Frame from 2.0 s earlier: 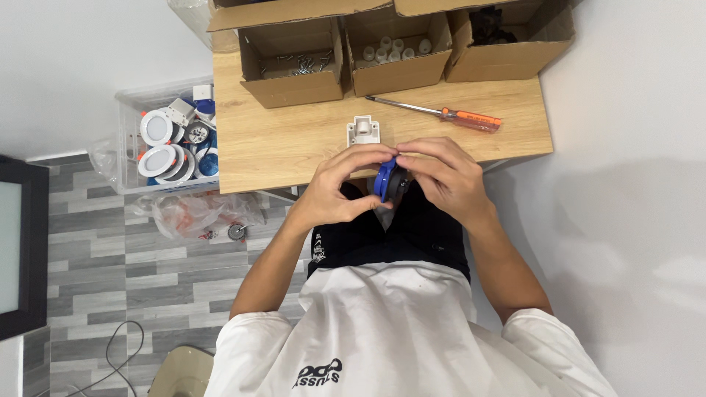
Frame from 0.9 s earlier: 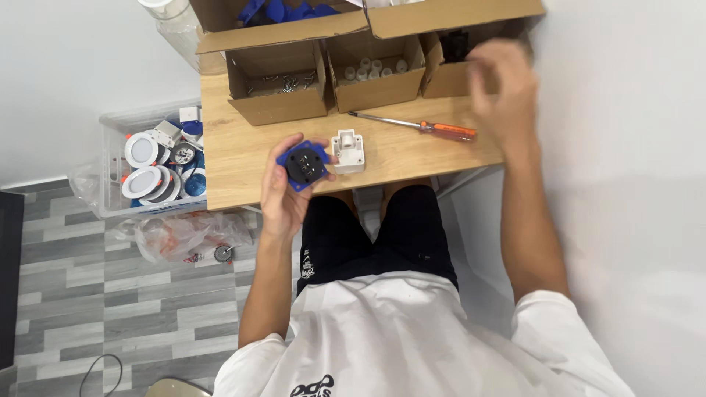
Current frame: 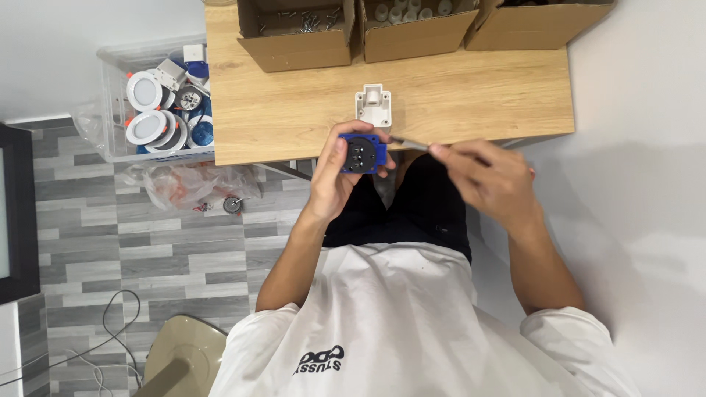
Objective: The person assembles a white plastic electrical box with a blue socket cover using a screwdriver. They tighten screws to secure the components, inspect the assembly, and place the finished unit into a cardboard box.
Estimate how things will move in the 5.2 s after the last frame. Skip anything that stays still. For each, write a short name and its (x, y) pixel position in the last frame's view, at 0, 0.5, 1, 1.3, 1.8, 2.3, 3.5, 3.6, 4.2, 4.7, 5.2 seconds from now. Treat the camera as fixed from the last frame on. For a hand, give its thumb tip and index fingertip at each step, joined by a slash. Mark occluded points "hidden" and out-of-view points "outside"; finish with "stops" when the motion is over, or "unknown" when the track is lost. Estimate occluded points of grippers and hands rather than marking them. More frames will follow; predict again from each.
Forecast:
blue socket with flip cover: (362, 153) (357, 160) (352, 162) (341, 158) (353, 161) (345, 158) (350, 161) (340, 154) (333, 167) (350, 176) (382, 179)
orange-handled screwdriver: (459, 156) (448, 163) (435, 176) (433, 176) (435, 178) (427, 180) (428, 187) (430, 181) (484, 103) (476, 97) (476, 97)
left hand: (339, 142)/(369, 127) (344, 144)/(366, 139) (349, 145)/(366, 148) (331, 140)/(352, 140) (343, 146)/(362, 144) (335, 143)/(354, 141) (345, 146)/(360, 142) (335, 142)/(354, 134) (331, 190)/(324, 137) (367, 199)/(342, 151) (393, 200)/(379, 149)
right hand: (448, 157)/(434, 150) (422, 157)/(410, 162) (412, 177)/(395, 167) (418, 175)/(402, 166) (412, 176)/(396, 176) (410, 179)/(392, 174) (405, 187)/(387, 177) (409, 182)/(393, 171) (454, 103)/(449, 101) (447, 116)/(443, 105) (381, 200)/(382, 155)

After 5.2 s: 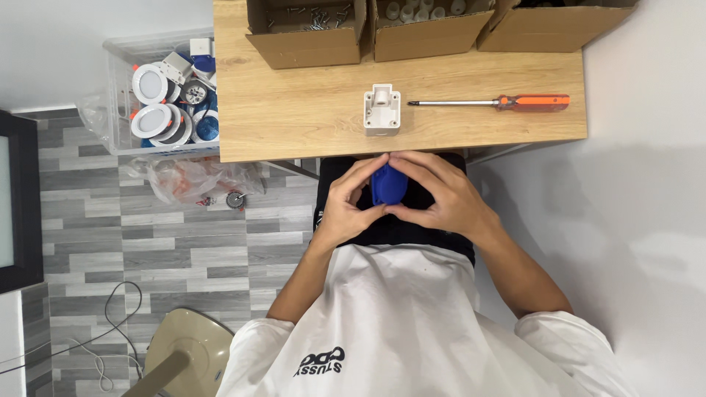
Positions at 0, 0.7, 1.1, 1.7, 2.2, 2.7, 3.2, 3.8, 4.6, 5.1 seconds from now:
blue socket with flip cover: (388, 184) (392, 197) (391, 188) (387, 188) (394, 181) (397, 184) (395, 184) (397, 184) (391, 176) (377, 119)
left hand: (399, 206)/(386, 154) (399, 224)/(395, 167) (391, 217)/(386, 158) (396, 213)/(379, 160) (392, 200)/(376, 153) (394, 204)/(394, 179) (388, 196)/(384, 161) (396, 209)/(381, 158) (397, 195)/(386, 152) (375, 136)/(357, 121)
right hand: (387, 205)/(389, 161) (421, 177)/(410, 175) (387, 211)/(392, 169) (416, 192)/(405, 167) (419, 184)/(413, 164) (416, 187)/(410, 163) (413, 193)/(411, 169) (413, 195)/(412, 170) (410, 185)/(407, 161) (410, 180)/(416, 139)

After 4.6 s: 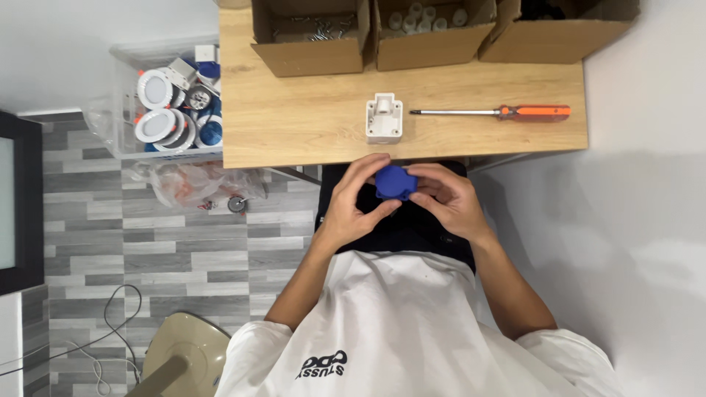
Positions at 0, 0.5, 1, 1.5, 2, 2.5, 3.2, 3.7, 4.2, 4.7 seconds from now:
blue socket with flip cover: (395, 183) (382, 128) hidden hidden hidden hidden hidden hidden hidden hidden
white plastic electrical box: (384, 119) (384, 119) (384, 119) (384, 119) (393, 144) (401, 176) (408, 194) (409, 198) (416, 204) (424, 197)
left hand: (401, 202)/(390, 160) (380, 144)/(363, 129) outside (410, 143)/(384, 86) (406, 172)/(385, 113) (425, 205)/(402, 147) (427, 225)/(410, 167) (429, 233)/(411, 173) (427, 226)/(421, 184) (437, 221)/(423, 200)
right hand: (413, 193)/(410, 168) (414, 187)/(420, 147) (426, 183)/(425, 162) (431, 160)/(430, 142) (425, 161)/(427, 133) (429, 186)/(420, 147) (430, 203)/(421, 153) (431, 205)/(423, 156) (436, 204)/(422, 164) (440, 196)/(422, 171)

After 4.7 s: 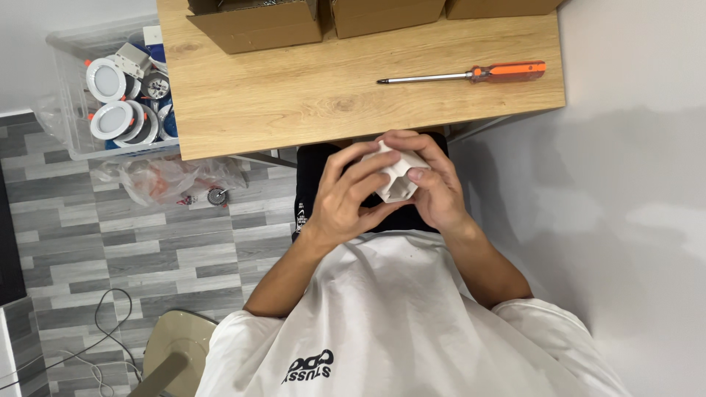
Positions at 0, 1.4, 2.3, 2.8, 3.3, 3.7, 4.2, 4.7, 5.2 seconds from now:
white plastic electrical box: (396, 172) (382, 166) (377, 165) (379, 165) (369, 165) (373, 169) (376, 159) (364, 167) (383, 166)
left hand: (412, 196)/(393, 175) (397, 179)/(380, 186) (396, 184)/(371, 187) (399, 185)/(364, 176) (393, 197)/(337, 160) (399, 202)/(341, 163) (383, 202)/(343, 143) (373, 191)/(348, 137) (386, 201)/(348, 132)
right hand: (414, 169)/(393, 143) (399, 167)/(386, 148) (389, 168)/(382, 154) (401, 173)/(382, 145) (417, 163)/(413, 153) (415, 161)/(395, 139) (390, 187)/(402, 144) (380, 202)/(398, 137) (386, 191)/(401, 135)

